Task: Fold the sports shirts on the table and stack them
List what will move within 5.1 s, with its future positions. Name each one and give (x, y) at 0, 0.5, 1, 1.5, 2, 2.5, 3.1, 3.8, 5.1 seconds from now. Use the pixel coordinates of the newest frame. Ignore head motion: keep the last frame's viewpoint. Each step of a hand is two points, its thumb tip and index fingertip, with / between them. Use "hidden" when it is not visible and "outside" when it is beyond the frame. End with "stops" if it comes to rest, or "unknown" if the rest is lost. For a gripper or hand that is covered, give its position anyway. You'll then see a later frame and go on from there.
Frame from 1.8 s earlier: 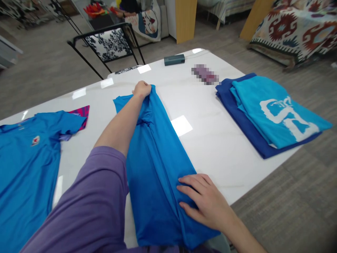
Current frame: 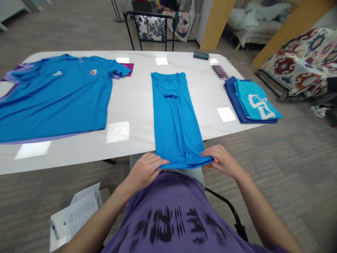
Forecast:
blue sports shirt: (176, 118) (176, 114) (173, 119) (173, 112) (214, 95) (246, 110) (244, 111) (258, 106) (258, 106)
blue sports shirt: (61, 98) (61, 98) (61, 98) (61, 98) (61, 98) (61, 98) (61, 98) (61, 98) (76, 106)
left hand: (161, 166)/(169, 164) (152, 80)/(152, 85) (166, 96)/(163, 88) (158, 85)/(155, 85) (235, 56)/(222, 58) (243, 82)/(239, 76) (245, 120)/(245, 104) (103, 128)/(97, 123) (95, 129)/(97, 128)
right hand: (210, 160)/(201, 157) (199, 85)/(197, 87) (175, 97)/(177, 90) (183, 86)/(185, 84) (294, 69)/(287, 68) (271, 78)/(275, 81) (248, 88)/(248, 85) (171, 93)/(174, 93) unknown

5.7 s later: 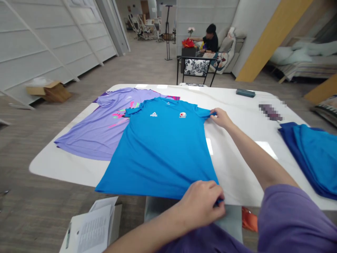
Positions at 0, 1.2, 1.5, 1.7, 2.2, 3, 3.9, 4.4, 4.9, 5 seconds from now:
blue sports shirt: (164, 148) (223, 158) (219, 155) (220, 152) (212, 143) (232, 148) (226, 144) (212, 151) (220, 140) (221, 140)
left hand: (223, 207)/(222, 205) (193, 122)/(188, 114) (190, 119)/(183, 110) (195, 114)/(191, 109) (201, 105)/(196, 99) (185, 176)/(187, 158) (180, 183)/(187, 161) (182, 142)/(187, 130) (180, 113)/(174, 107) (180, 113)/(174, 107)
right hand: (211, 116)/(210, 114) (241, 126)/(248, 121) (237, 124)/(249, 117) (232, 120)/(237, 114) (229, 110)/(231, 104) (250, 180)/(257, 162) (250, 109)/(253, 110) (246, 112)/(253, 110) (244, 146)/(249, 132) (245, 126)/(250, 118)

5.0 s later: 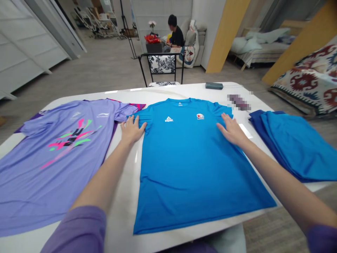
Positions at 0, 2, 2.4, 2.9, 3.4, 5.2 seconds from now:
blue sports shirt: (190, 158) (193, 161) (193, 159) (206, 163) (216, 164) (204, 158)
left hand: (145, 124)/(137, 117) (135, 117)/(132, 118) (135, 111)/(131, 113) (151, 97)/(150, 100) (195, 112)/(190, 108) (184, 140)/(177, 128)
right hand: (217, 127)/(220, 116) outside/(139, 247) (145, 244)/(140, 244) (195, 249)/(185, 243) (229, 234)/(226, 220) (184, 105)/(188, 104)

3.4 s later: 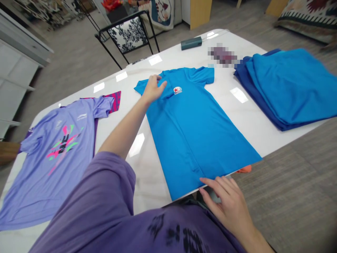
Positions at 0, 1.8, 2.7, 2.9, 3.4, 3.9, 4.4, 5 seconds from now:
blue sports shirt: (192, 134) (185, 130) (172, 130) (178, 131) (189, 135) (195, 132) (180, 138) (176, 137)
left hand: (165, 83)/(161, 81) (159, 118)/(152, 108) (160, 117)/(153, 106) (161, 118)/(154, 107) (206, 75)/(201, 75) (207, 62)/(203, 66) unknown
right hand: (204, 190)/(200, 180) (156, 80)/(161, 77) (167, 153)/(157, 133) (179, 187)/(168, 164) (263, 153)/(269, 154) (252, 157)/(254, 156) (212, 176)/(205, 176) (205, 164)/(202, 162)

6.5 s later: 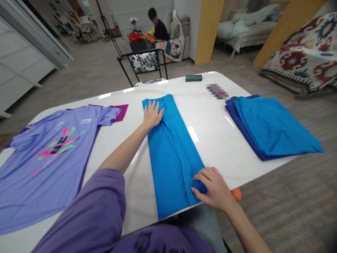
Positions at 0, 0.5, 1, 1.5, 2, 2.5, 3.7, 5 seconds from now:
blue sports shirt: (173, 155) (168, 149) (171, 174) (161, 189) (169, 155) (168, 152) (277, 121) (277, 122)
left hand: (164, 111)/(160, 104) (167, 227)/(170, 204) outside (116, 197)/(122, 193) (161, 142)/(159, 130) (152, 133)/(145, 131) (257, 97)/(249, 92) (68, 203)/(62, 196)
right hand: (194, 188)/(193, 181) (193, 200)/(193, 184) (221, 242)/(204, 238) (192, 179)/(186, 169) (167, 138)/(169, 127) (176, 130)/(180, 129) (297, 97)/(312, 85) (129, 138)/(133, 133)

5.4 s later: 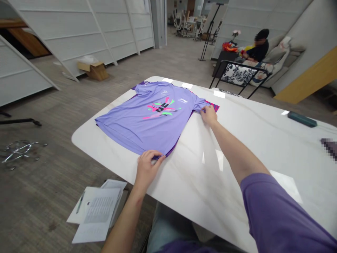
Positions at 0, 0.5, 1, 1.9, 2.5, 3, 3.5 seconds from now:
lavender printed sports shirt: (153, 116) (157, 119) (217, 176) (252, 200) (247, 184) (271, 182) (283, 194)
left hand: (163, 156)/(162, 157) (179, 166)/(176, 168) outside (232, 146)/(229, 133) (248, 128)/(244, 118) (266, 159)/(266, 144) (231, 230)/(235, 210)
right hand: (200, 111)/(201, 110) (215, 101)/(215, 99) (288, 155)/(291, 156) (298, 170)/(296, 158) (274, 141)/(278, 131) (298, 166)/(299, 153) outside

